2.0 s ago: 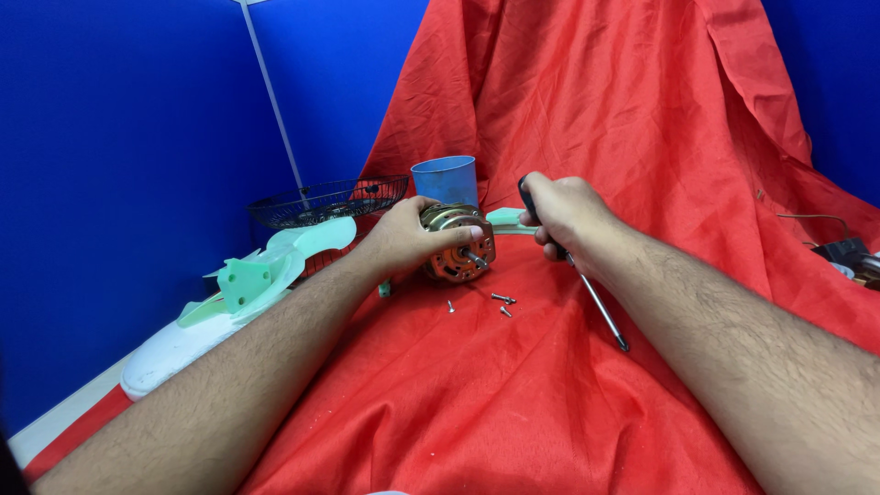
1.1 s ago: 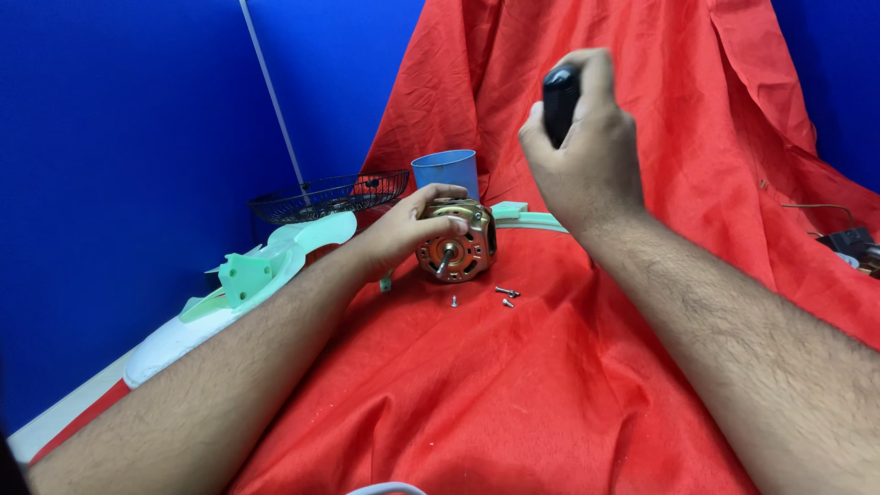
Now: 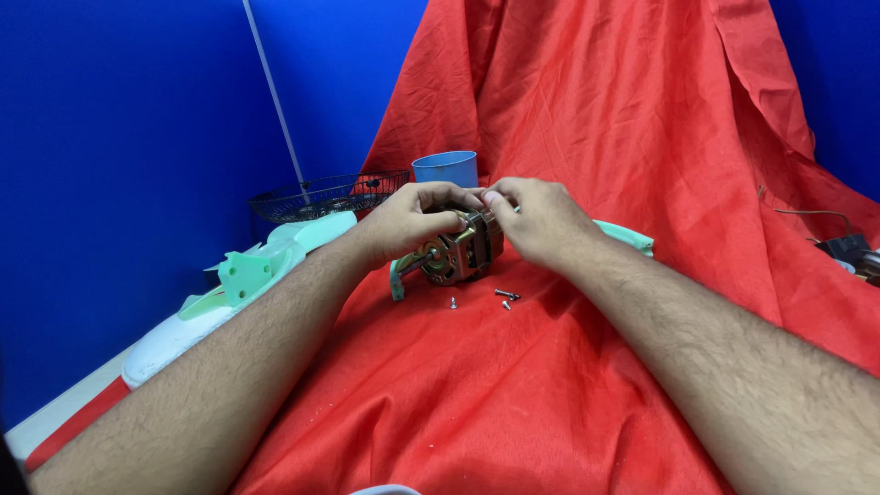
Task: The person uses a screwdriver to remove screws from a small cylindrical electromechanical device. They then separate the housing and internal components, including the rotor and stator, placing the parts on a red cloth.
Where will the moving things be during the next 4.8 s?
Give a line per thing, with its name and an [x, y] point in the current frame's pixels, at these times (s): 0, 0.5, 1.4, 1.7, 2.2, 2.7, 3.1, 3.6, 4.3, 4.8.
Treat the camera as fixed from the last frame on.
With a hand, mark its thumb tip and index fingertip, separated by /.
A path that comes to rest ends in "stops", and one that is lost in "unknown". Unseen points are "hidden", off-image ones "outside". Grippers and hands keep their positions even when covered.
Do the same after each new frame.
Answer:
stator with copper windings: [480, 241] [471, 242] [460, 239] stops
brass motor rear housing: [495, 237] [487, 229] [478, 227] [479, 227] [479, 228] [479, 227] [479, 226] [479, 227] [479, 237] [478, 227]
metal housing screw: hidden hidden hidden hidden hidden hidden hidden hidden [476, 218] [488, 237]
left hand: [461, 222]/[479, 210] [455, 222]/[464, 195] [443, 218]/[450, 197] stops
right hand: [490, 196]/[488, 198] [479, 239]/[478, 210] [472, 237]/[466, 210] [477, 240]/[470, 211] [476, 239]/[473, 218] [479, 241]/[471, 210] [474, 239]/[474, 211] [477, 240]/[472, 217] [477, 223]/[479, 219] [495, 253]/[508, 257]

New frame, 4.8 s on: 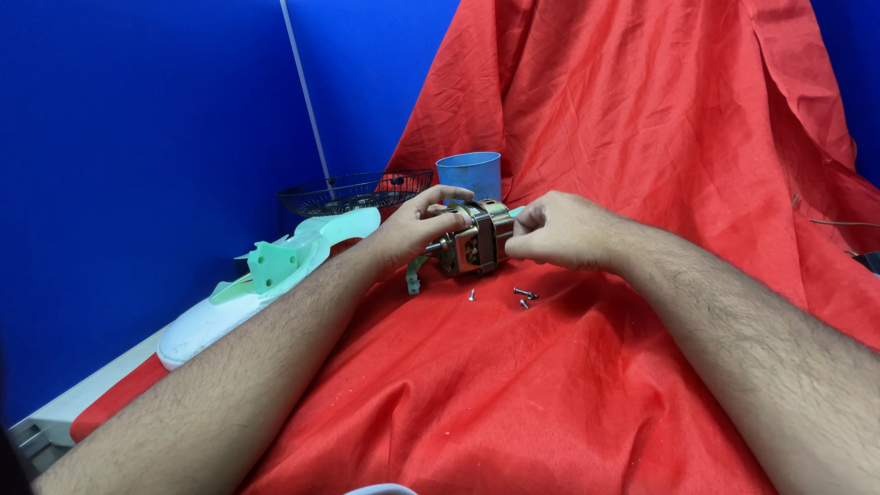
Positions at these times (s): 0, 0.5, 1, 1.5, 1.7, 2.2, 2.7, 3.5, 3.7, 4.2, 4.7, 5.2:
brass motor front cover: [461, 246] [460, 246] [460, 244] [457, 245] [456, 246] [456, 247] [459, 243] [457, 248] [465, 244] [475, 243] stops
stator with copper windings: [484, 237] [484, 236] [482, 224] [486, 243] [485, 245] [486, 247] [486, 235] [489, 220] [491, 213] [479, 205] stops
rotor with steel shaft: [435, 247] [432, 249] [431, 248] [431, 251] [430, 253] [431, 252] [433, 251] [438, 260] [453, 257] [473, 252] [478, 247] [477, 245]
metal housing screw: [512, 237] [516, 304] stops
metal housing screw: hidden hidden hidden hidden hidden [472, 213] [489, 224] [506, 292] stops
left hand: [467, 219]/[471, 196] [466, 220]/[469, 197] [461, 215]/[466, 195] [461, 203]/[467, 197] [457, 198]/[467, 199] [456, 196]/[466, 202] [461, 193]/[470, 200] [465, 201]/[458, 199] [469, 214]/[459, 198] [473, 230]/[457, 204] [469, 225]/[454, 205] [469, 221]/[451, 205]
right hand: [517, 253]/[530, 258] [507, 230]/[504, 214] [490, 234]/[492, 220] [480, 219]/[481, 209] [482, 224]/[473, 212] [480, 222]/[480, 218] [495, 232]/[497, 236] [480, 253]/[506, 204] [494, 248]/[510, 201] [503, 240]/[509, 206] [506, 235]/[514, 201] [505, 240]/[512, 199]

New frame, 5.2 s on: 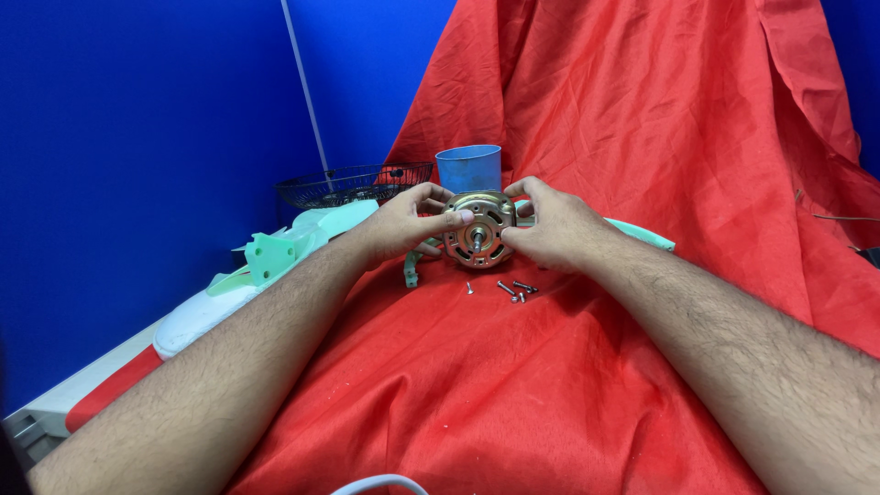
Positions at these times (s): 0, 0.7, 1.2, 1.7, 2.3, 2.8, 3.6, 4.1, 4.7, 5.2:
left hand: [469, 217]/[451, 201] [467, 215]/[449, 199] [468, 232]/[454, 201] [459, 211]/[441, 221] [456, 220]/[442, 226] [457, 228]/[445, 236] [458, 233]/[444, 235] [459, 225]/[444, 234] [453, 231]/[442, 235] [449, 228]/[439, 234]
right hand: [505, 236]/[512, 195] [495, 263]/[481, 195] [502, 242]/[510, 218] [511, 246]/[520, 223] [510, 235]/[520, 224] [505, 242]/[513, 238] [508, 243]/[516, 240] [508, 235]/[520, 231] [506, 236]/[517, 234] [500, 238]/[512, 238]

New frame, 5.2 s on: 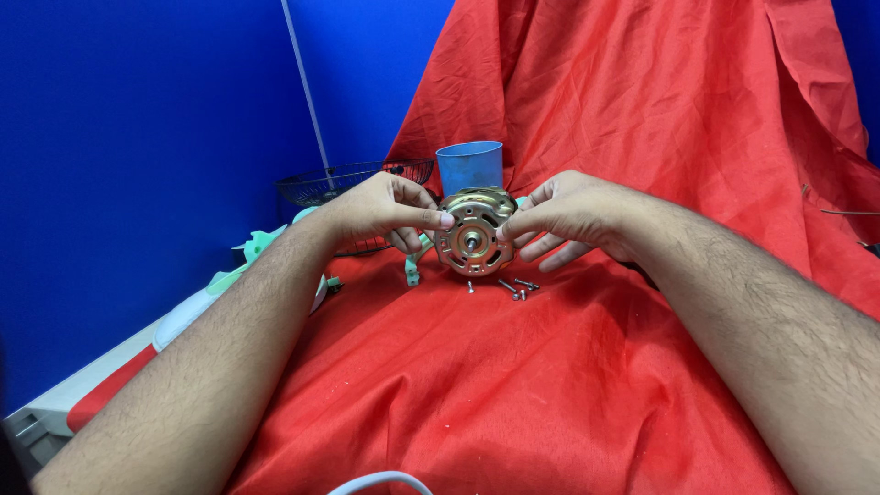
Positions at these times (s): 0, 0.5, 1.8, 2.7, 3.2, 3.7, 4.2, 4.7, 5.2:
brass motor front cover: [473, 238] [475, 244] [478, 248] [473, 230] [493, 280] [493, 282] [503, 286] stops
stator with copper windings: [480, 194] [480, 194] [481, 200] [483, 208] [483, 212] [481, 210] stops
rotor with steel shaft: [472, 243] [472, 243] [481, 258] [482, 232] [483, 220] [481, 216] [478, 192] [481, 184] [476, 182]
left hand: [447, 224]/[437, 230] [451, 230]/[440, 237] [460, 227]/[471, 189] [463, 223]/[471, 186] [468, 212]/[470, 184] [464, 198]/[453, 182] [454, 183]/[460, 195] [463, 172]/[472, 220] [457, 162]/[477, 208]
right hand: [499, 234]/[511, 234] [506, 240]/[514, 240] [504, 249]/[503, 215] [498, 201]/[485, 202] [506, 240]/[509, 262] [505, 241]/[510, 266] [510, 249]/[525, 262] [515, 262]/[528, 269] [492, 220]/[501, 184]

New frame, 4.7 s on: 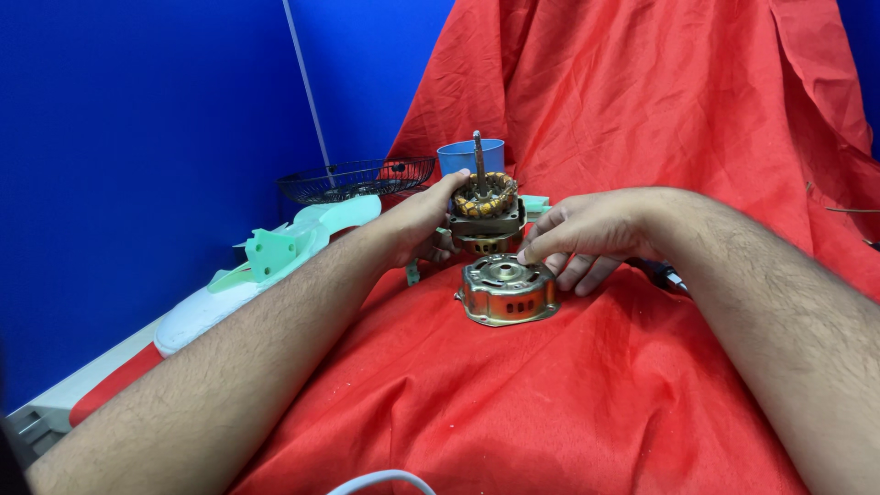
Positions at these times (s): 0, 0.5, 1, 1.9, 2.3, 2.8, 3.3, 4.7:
stator with copper windings: [485, 206] [481, 204] [483, 200] [489, 200] [495, 202] [499, 201] [504, 195] [523, 159]
rotor with steel shaft: [481, 183] [476, 181] [482, 175] [491, 175] [496, 175] [503, 170] [513, 160] [497, 210]
left hand: [464, 170]/[473, 219] [457, 161]/[478, 207] [480, 213]/[479, 190] [482, 233]/[474, 192] [489, 242]/[487, 199] [487, 236]/[483, 198] [489, 235]/[487, 191] [486, 240]/[467, 191]
right hand: [516, 260]/[529, 267] [493, 219]/[502, 182] [500, 208]/[496, 190] [494, 203]/[523, 172] [490, 211]/[487, 187] [497, 201]/[493, 200] [504, 184]/[495, 188] [526, 146]/[514, 146]

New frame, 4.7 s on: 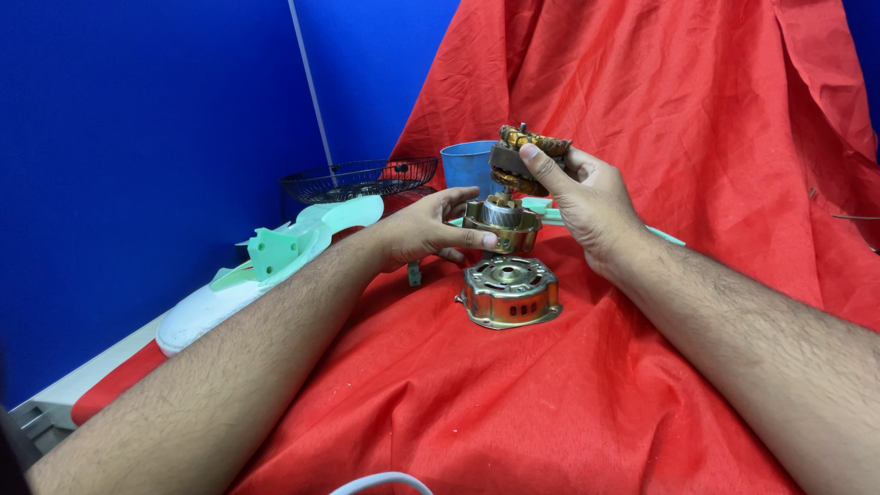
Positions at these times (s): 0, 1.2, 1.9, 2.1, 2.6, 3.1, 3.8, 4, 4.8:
stator with copper windings: [528, 161] [516, 165] [564, 97] [551, 104] [491, 213] [492, 231] [505, 245] stops
brass motor rear housing: [500, 234] [499, 233] [496, 230] [490, 223] [457, 215] [456, 213] [461, 213] [462, 214] [469, 210]
rotor with steel shaft: [502, 212] [502, 211] [496, 207] [487, 197] [482, 166] [478, 194] [480, 195] [481, 196] [495, 197]
left hand: [491, 242]/[471, 192] [490, 240]/[472, 192] [489, 238]/[486, 189] [491, 226]/[484, 198] [478, 226]/[471, 194] [475, 226]/[469, 195] [480, 228]/[472, 197] [481, 228]/[476, 202] [478, 239]/[481, 193]
right hand: [531, 148]/[519, 148] [517, 155]/[507, 155] [582, 81]/[562, 92] [579, 84]/[551, 98] [501, 194]/[487, 208] [493, 223]/[491, 178] [517, 255]/[506, 189] [517, 243]/[501, 189] [523, 221]/[518, 200]

